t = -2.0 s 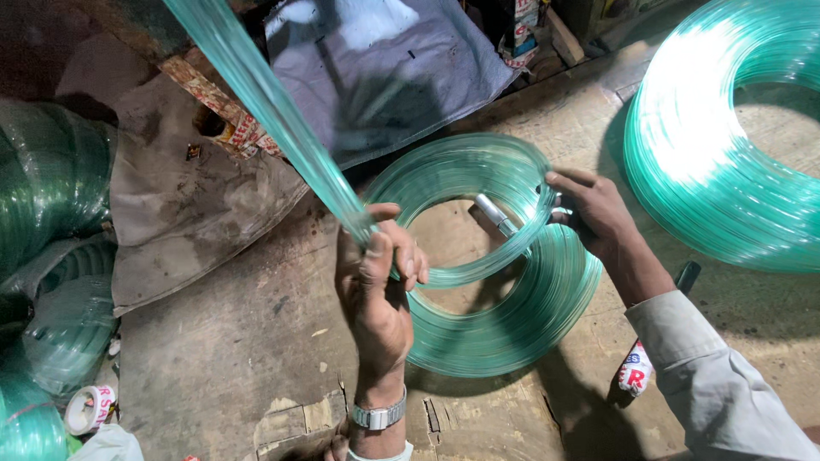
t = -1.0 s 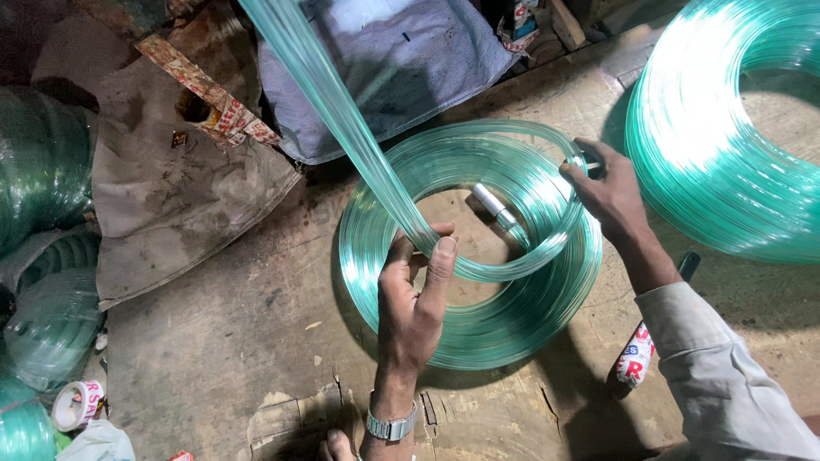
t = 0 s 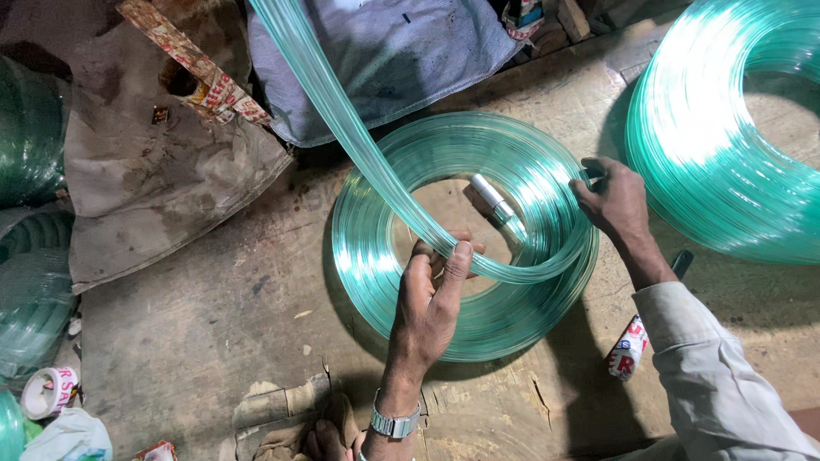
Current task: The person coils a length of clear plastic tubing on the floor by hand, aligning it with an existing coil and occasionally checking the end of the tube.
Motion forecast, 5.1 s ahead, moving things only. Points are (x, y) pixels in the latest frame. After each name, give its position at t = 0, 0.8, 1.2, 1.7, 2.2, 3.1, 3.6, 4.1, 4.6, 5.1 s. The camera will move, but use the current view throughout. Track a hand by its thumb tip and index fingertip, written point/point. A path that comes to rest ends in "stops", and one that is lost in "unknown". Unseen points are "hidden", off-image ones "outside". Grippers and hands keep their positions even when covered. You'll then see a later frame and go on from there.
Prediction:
clear green plastic tubing coil: (404, 166) (387, 181) (388, 182) (384, 185) (395, 178) (385, 182) stops
left hand: (465, 247)/(468, 241) (464, 267)/(457, 265) (452, 272)/(443, 273) (366, 224)/(337, 196) (340, 237)/(338, 231) (365, 256)/(356, 265) (358, 258)/(349, 253) (372, 265)/(361, 262) (371, 264)/(350, 256) (366, 270)/(349, 261)
right hand: (574, 184)/(581, 165) (568, 206)/(579, 175) (474, 320)/(465, 289) (481, 322)/(478, 300) (523, 298)/(514, 289) (518, 319)/(510, 304) (523, 322)/(513, 311) (524, 324)/(518, 315) (467, 343)/(470, 329) (466, 346)/(469, 334)

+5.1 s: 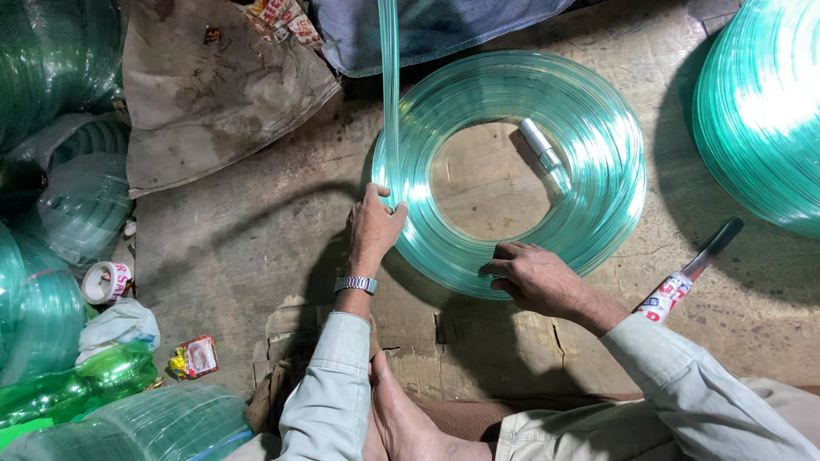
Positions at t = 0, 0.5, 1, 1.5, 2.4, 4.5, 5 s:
left hand: (403, 206)/(386, 196) (398, 210)/(384, 195) (392, 162)/(375, 149) (402, 141)/(386, 110) (389, 139)/(407, 111) (384, 134)/(402, 118) (379, 150)/(397, 126)
right hand: (492, 289)/(497, 279) (500, 290)/(501, 279) (467, 277)/(469, 257) (435, 265)/(432, 239) (481, 84)/(489, 62) (387, 349)/(373, 368) (595, 57)/(608, 44)

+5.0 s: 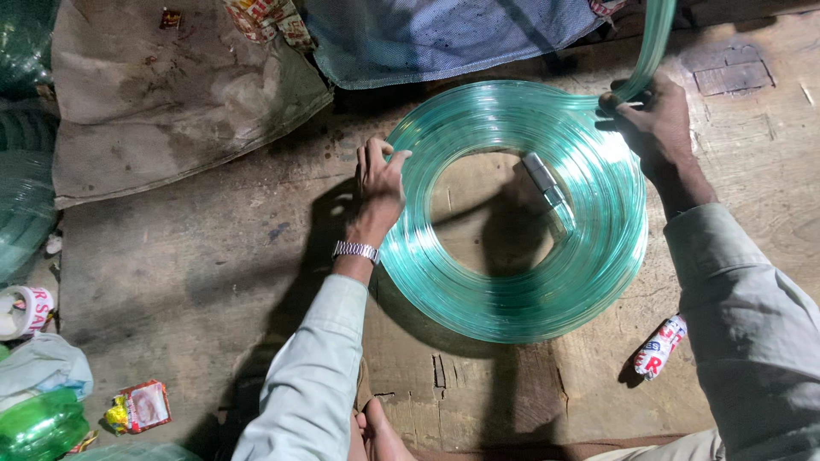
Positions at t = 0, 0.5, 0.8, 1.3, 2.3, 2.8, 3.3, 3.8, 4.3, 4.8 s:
clear green plastic tubing coil: (433, 141) (426, 141) (429, 143) (441, 140) (466, 134) (605, 148) (506, 138) (488, 143) (487, 140) (479, 141)
left hand: (382, 177)/(403, 153) (383, 205)/(389, 184) (387, 237)/(391, 209) (396, 240)/(391, 211) (588, 62)/outside outside (588, 230)/(568, 219) (576, 231)/(550, 212) (565, 245)/(542, 224) (533, 246)/(520, 235)
right hand: (606, 101)/(619, 90) (610, 105)/(632, 85) (637, 109)/(655, 103) (651, 153)/(665, 144) (665, 164)/(678, 145) (650, 173)/(678, 148) (647, 174)/(633, 181) (629, 181)/(640, 177) (624, 192)/(639, 179) (616, 201)/(634, 184)

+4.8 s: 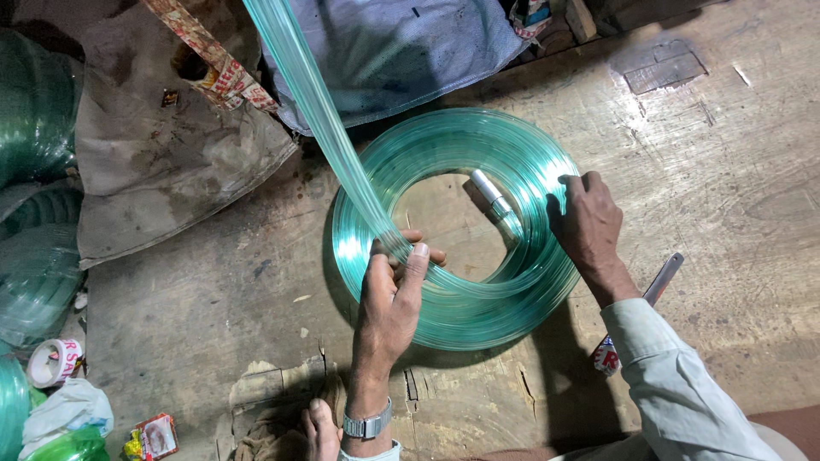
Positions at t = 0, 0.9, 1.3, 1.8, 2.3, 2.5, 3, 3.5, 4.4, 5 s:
clear green plastic tubing coil: (397, 164) (389, 168) (389, 170) (395, 169) (398, 168) (398, 167) (390, 170) (387, 170) stops
left hand: (420, 248)/(421, 240) (411, 265)/(410, 259) (380, 239)/(364, 216) (358, 232)/(356, 232) (351, 236)/(353, 238) (358, 238)/(359, 240) (366, 240)/(367, 242) (366, 240)/(355, 233) stops
right hand: (551, 199)/(564, 182) (477, 311)/(477, 291) (481, 313)/(486, 295) (523, 296)/(515, 282) (525, 294)/(524, 287) (528, 297)/(528, 292) (498, 305)/(495, 295) (493, 312)/(492, 306) (430, 319)/(428, 301) (429, 318)/(431, 306)

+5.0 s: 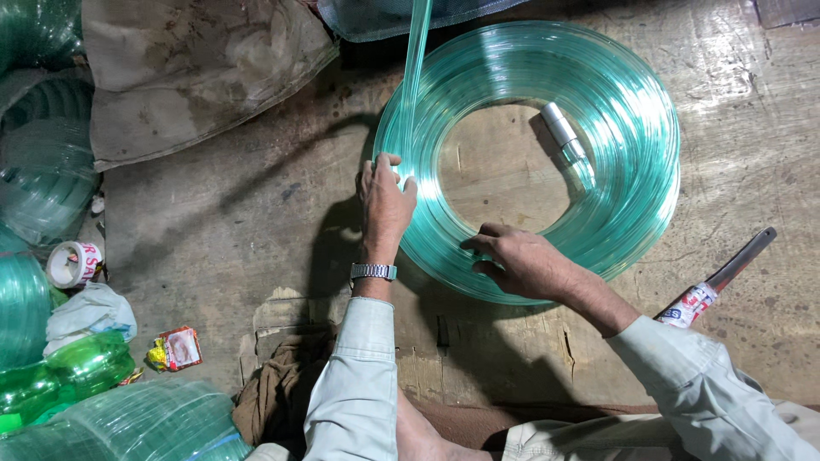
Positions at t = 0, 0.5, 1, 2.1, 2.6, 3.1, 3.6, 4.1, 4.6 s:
clear green plastic tubing coil: (442, 95) (445, 93) (443, 92) (443, 85) (440, 82) (441, 85) (442, 84) (439, 88) (451, 81)
left hand: (412, 181)/(399, 163) (425, 97)/(402, 73) (425, 107)/(416, 69) (421, 104)/(430, 98) (410, 112)/(431, 96) (403, 115)/(432, 96) (390, 117)/(402, 100) (409, 172)/(417, 148) (406, 182)/(412, 156)
right hand: (475, 270)/(478, 257) (470, 214)/(466, 198) (422, 227)/(422, 201) unknown

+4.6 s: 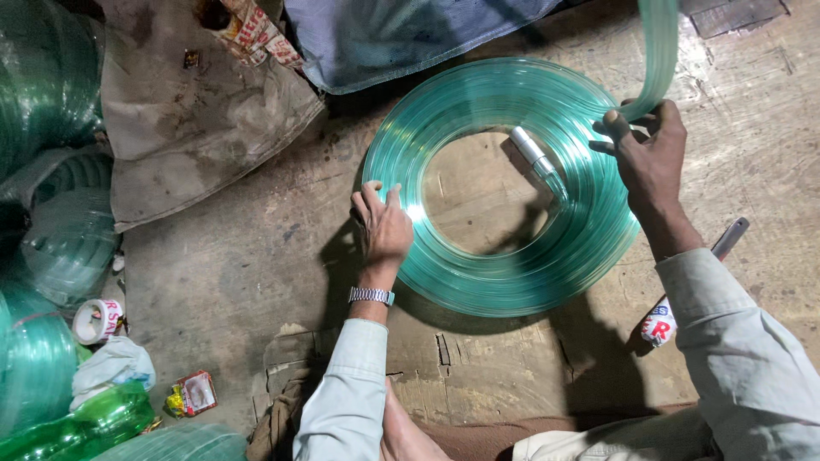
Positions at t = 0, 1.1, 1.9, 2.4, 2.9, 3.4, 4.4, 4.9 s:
clear green plastic tubing coil: (423, 122) (500, 110) (427, 128) (428, 132) (429, 131) (428, 131) (418, 139) (433, 130)
left hand: (395, 214)/(399, 190) outside (419, 181)/(427, 165) (437, 182)/(422, 153) (429, 190)/(423, 172) (420, 198)/(418, 184) (416, 208)/(404, 180) (395, 190)/(387, 183)
right hand: (609, 106)/(626, 105) (627, 125)/(641, 111) (587, 145)/(593, 136) (588, 163)/(603, 140) (596, 162)/(608, 136) (594, 165)/(602, 144) (536, 271)/(530, 261) (555, 260)/(544, 255)

